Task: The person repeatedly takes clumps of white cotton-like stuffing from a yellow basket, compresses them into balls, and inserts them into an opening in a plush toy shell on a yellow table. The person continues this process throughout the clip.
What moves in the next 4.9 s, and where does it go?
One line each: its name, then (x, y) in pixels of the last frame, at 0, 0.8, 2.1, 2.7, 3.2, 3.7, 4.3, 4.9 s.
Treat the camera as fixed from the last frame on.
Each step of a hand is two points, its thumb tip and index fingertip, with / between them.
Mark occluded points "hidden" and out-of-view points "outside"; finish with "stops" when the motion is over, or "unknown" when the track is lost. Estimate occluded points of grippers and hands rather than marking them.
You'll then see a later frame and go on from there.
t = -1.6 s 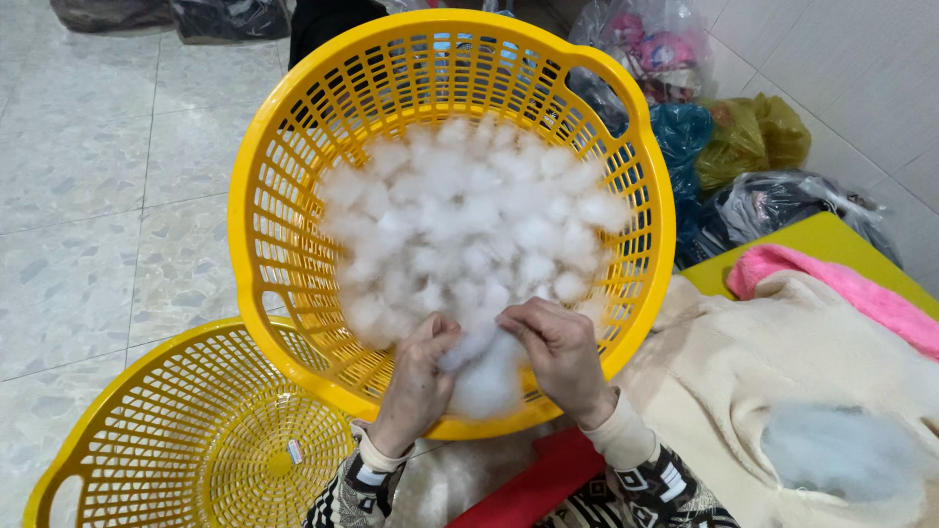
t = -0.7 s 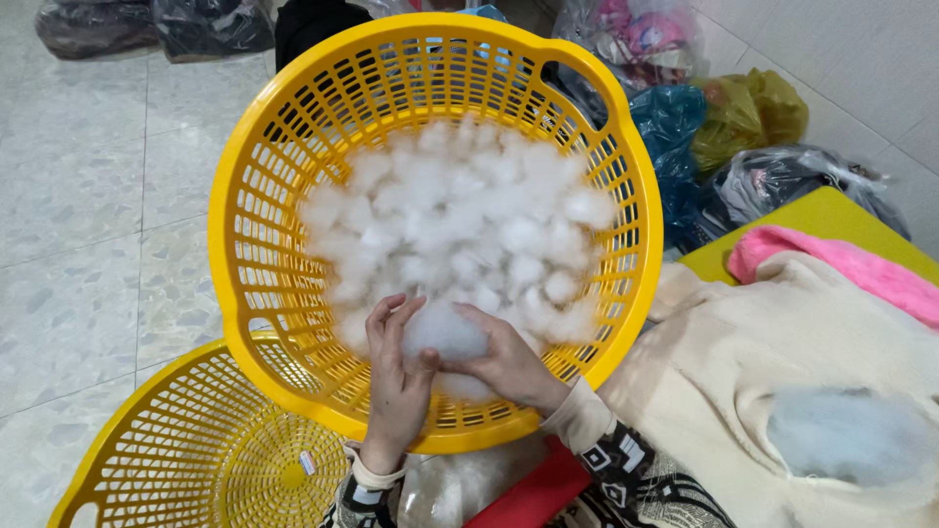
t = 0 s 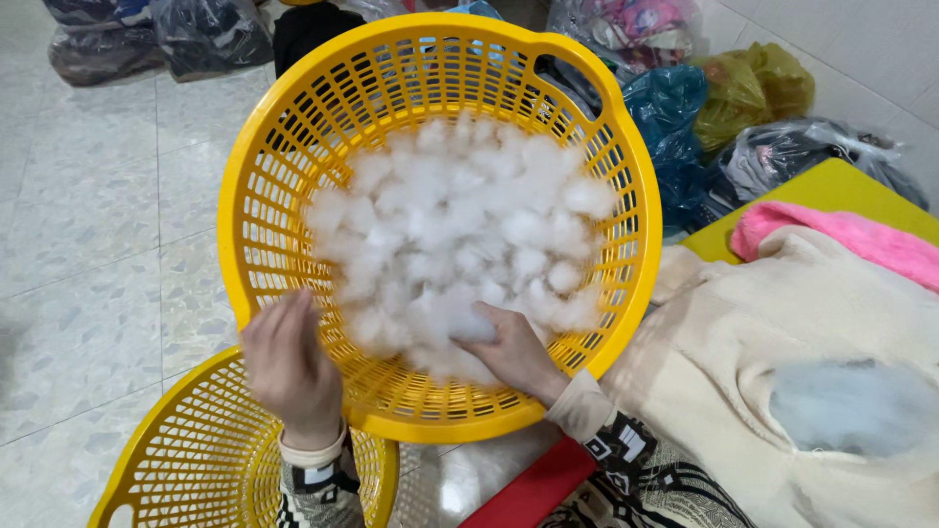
clump of white stuffing: (462, 326) (444, 343) (476, 327) (470, 337) (479, 361) (468, 334) (490, 362) (459, 320)
left hand: (315, 321)/(306, 289) (339, 338)/(353, 311) (406, 273)/(359, 195) (466, 348)/(453, 311) (485, 370)/(468, 331) (483, 359)/(414, 282) (484, 373)/(490, 357) (472, 341)/(440, 295)
right hand: (457, 342)/(457, 323) (478, 354)/(466, 332) (463, 339)/(480, 312) (477, 336)/(480, 316) (622, 220)/(632, 221) (488, 351)/(478, 304) (532, 308)/(526, 300) (490, 323)/(496, 246)

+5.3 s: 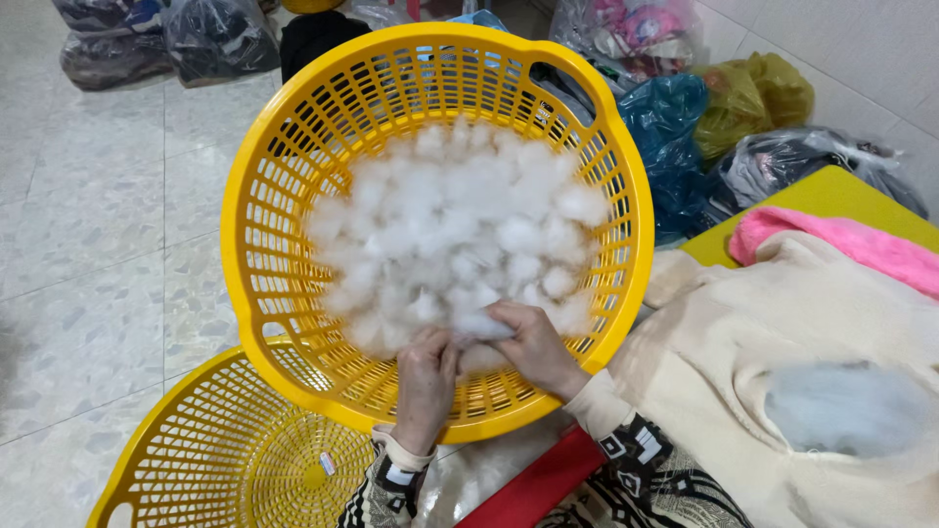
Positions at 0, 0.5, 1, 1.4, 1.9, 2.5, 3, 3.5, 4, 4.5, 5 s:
clump of white stuffing: (475, 330) (477, 309) (475, 334) (481, 319) (481, 310) (475, 325) (475, 324) (443, 317) (492, 293) hidden hidden
left hand: (455, 340)/(468, 333) (380, 333)/(353, 283) (458, 329)/(459, 321) (342, 269)/(350, 262) (459, 289)/(438, 242) (473, 344)/(469, 319) (458, 341)/(469, 326) (443, 337)/(445, 306) (356, 328)/(343, 302) (484, 377)/(465, 313) (841, 441)/(882, 399)
right hand: (484, 340)/(473, 320) (478, 334)/(477, 283) (480, 343)/(473, 305) (500, 335)/(488, 320) (487, 327)/(494, 292) (490, 332)/(479, 297) (562, 288)/(557, 281) (483, 338)/(471, 268) (509, 300)/(495, 275) (686, 330)/(708, 274) outside

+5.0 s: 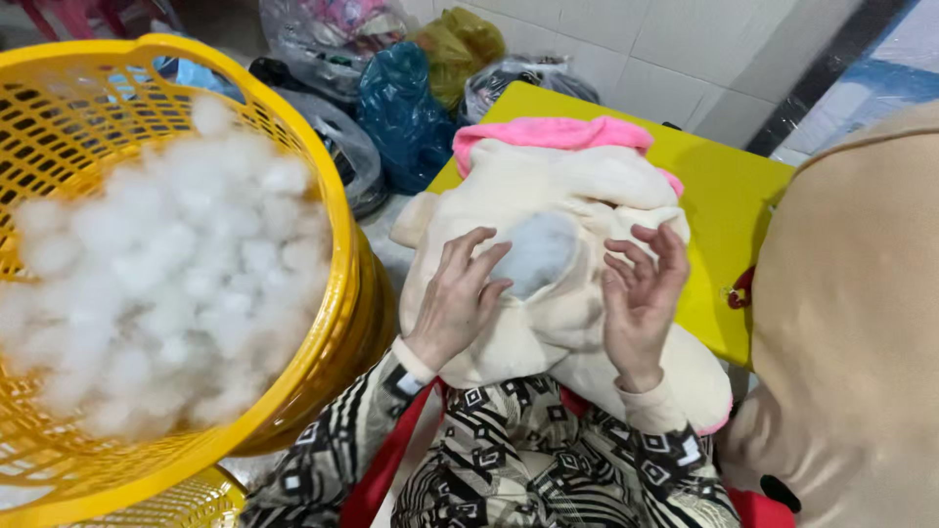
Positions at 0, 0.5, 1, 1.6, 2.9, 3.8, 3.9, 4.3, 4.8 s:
clump of white stuffing: (534, 254) (554, 270) (540, 284) (558, 278) (526, 277) (152, 379) (167, 362) (183, 380) (233, 374)
cream and pink plush toy shell: (558, 257) (565, 259) (551, 260) (560, 261) (552, 257) (552, 231) stops
left hand: (508, 285)/(509, 241) (552, 283)/(549, 269) (509, 265)/(517, 260) (515, 240)/(526, 247) (500, 261)/(512, 250) (131, 353)/(133, 334) (145, 352)/(144, 330) (144, 368)/(146, 347) (216, 367)/(204, 344)
right hand: (608, 275)/(668, 228) (535, 303)/(596, 240) (554, 307)/(586, 239) (597, 303)/(625, 226) (555, 298)/(592, 222) (334, 309)/(310, 247) (217, 316)/(186, 258) (174, 358)/(144, 327) (106, 218)/(108, 218)

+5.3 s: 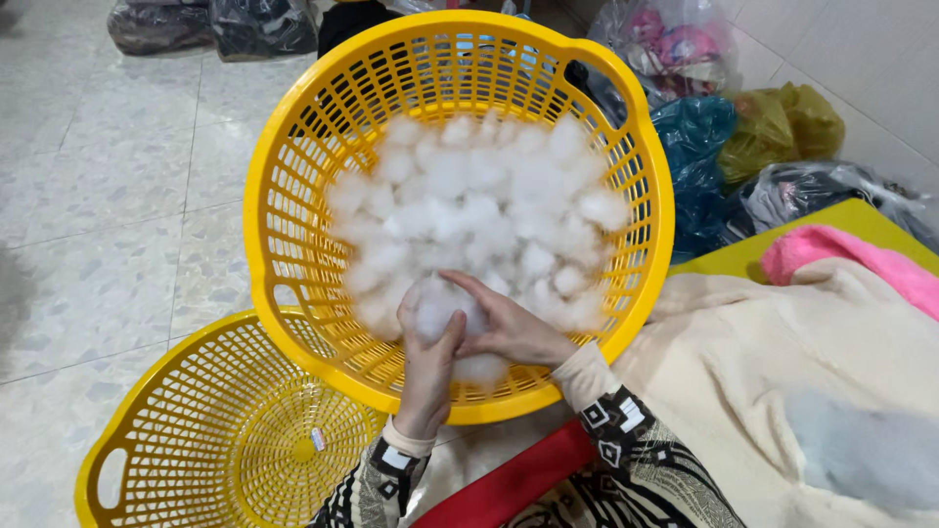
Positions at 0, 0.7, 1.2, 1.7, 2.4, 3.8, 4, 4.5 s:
clump of white stuffing: (446, 311) (486, 282) (483, 304) (486, 303) (467, 331) (495, 307) hidden hidden
left hand: (457, 318)/(426, 289) (405, 246)/(380, 150) (478, 274)/(482, 265) (394, 228)/(376, 194) (454, 341)/(452, 324) (345, 293)/(363, 268) (431, 330)/(432, 263) (523, 409)/(520, 343)
right hand: (461, 351)/(449, 282) (492, 298)/(490, 277) (496, 295)/(489, 271) (501, 300)/(494, 284) (607, 252)/(593, 246) (520, 303)/(512, 281) (531, 310)/(513, 268) (646, 286)/(640, 255)

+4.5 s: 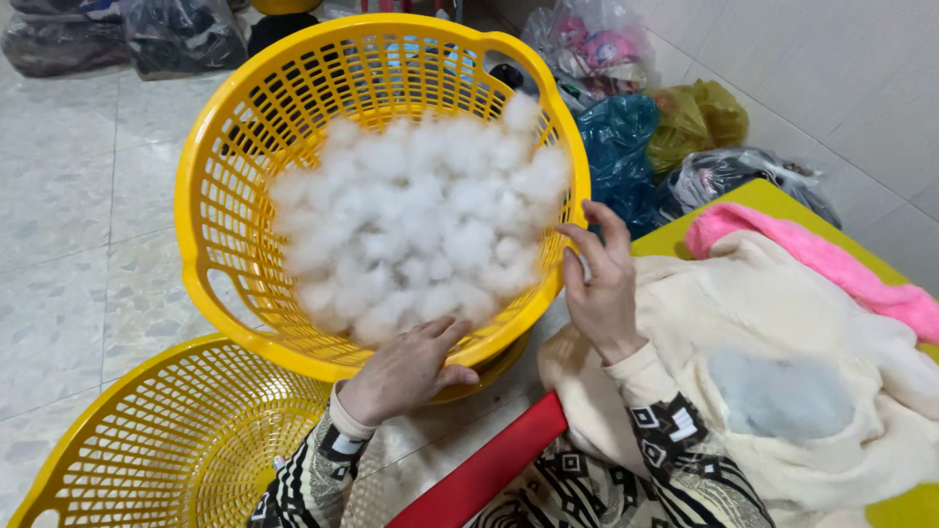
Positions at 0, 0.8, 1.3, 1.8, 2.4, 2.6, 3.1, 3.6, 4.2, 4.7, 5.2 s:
clump of white stuffing: hidden (858, 415) (806, 403) (804, 383) (821, 380) (814, 380) (827, 352) (455, 189) (405, 286) (379, 299) (355, 289)
cream and pink plush toy shell: (763, 359) (763, 359) (737, 377) (750, 387) (770, 379) (761, 379) (745, 375) (742, 349) stops
left hand: (474, 380)/(467, 322) (820, 442)/(884, 388) (803, 366)/(823, 356) (808, 389)/(817, 331) (778, 386)/(818, 369) (781, 376)/(822, 369) (784, 322)/(834, 306) (463, 198)/(462, 169) (356, 278)/(372, 245) (384, 294)/(390, 282) (341, 292)/(345, 268)
right hand: (569, 252)/(560, 225) (908, 428)/outside (747, 434)/(857, 399) (766, 417)/(844, 375) (752, 397)/(913, 359) (761, 392)/(859, 342) (775, 401)/(771, 383) (796, 431)/(824, 341) (448, 292)/(435, 246) (496, 217)/(478, 184) (431, 231)/(450, 148)

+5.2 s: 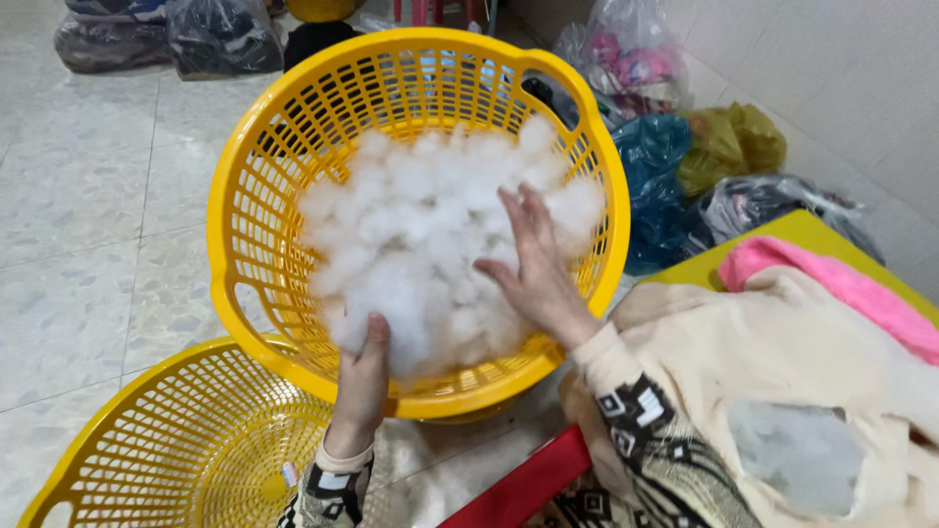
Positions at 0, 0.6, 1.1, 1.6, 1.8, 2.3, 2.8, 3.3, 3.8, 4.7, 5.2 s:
clump of white stuffing: (390, 311) (454, 314) (466, 309) (476, 313) (475, 329) (471, 301) (475, 329) (483, 315) (464, 314) (492, 323) (461, 340)
left hand: (378, 315)/(381, 289) (424, 320)/(430, 297) (292, 278)/(303, 228) (464, 266)/(466, 244) (470, 294)/(470, 287) (388, 196)/(380, 159) (459, 305)/(467, 303) (370, 226)/(349, 158) (485, 333)/(473, 295) (466, 350)/(477, 322) (471, 344)/(468, 319)
right hand: (473, 260)/(501, 180) (457, 320)/(443, 299) (466, 334)/(450, 317) (471, 324)/(472, 293) (468, 319)/(460, 309) (469, 324)/(476, 298) (476, 322)/(469, 310) (497, 316)/(484, 298) (496, 319)/(489, 296) (577, 277)/(578, 238) (528, 259)/(521, 221)

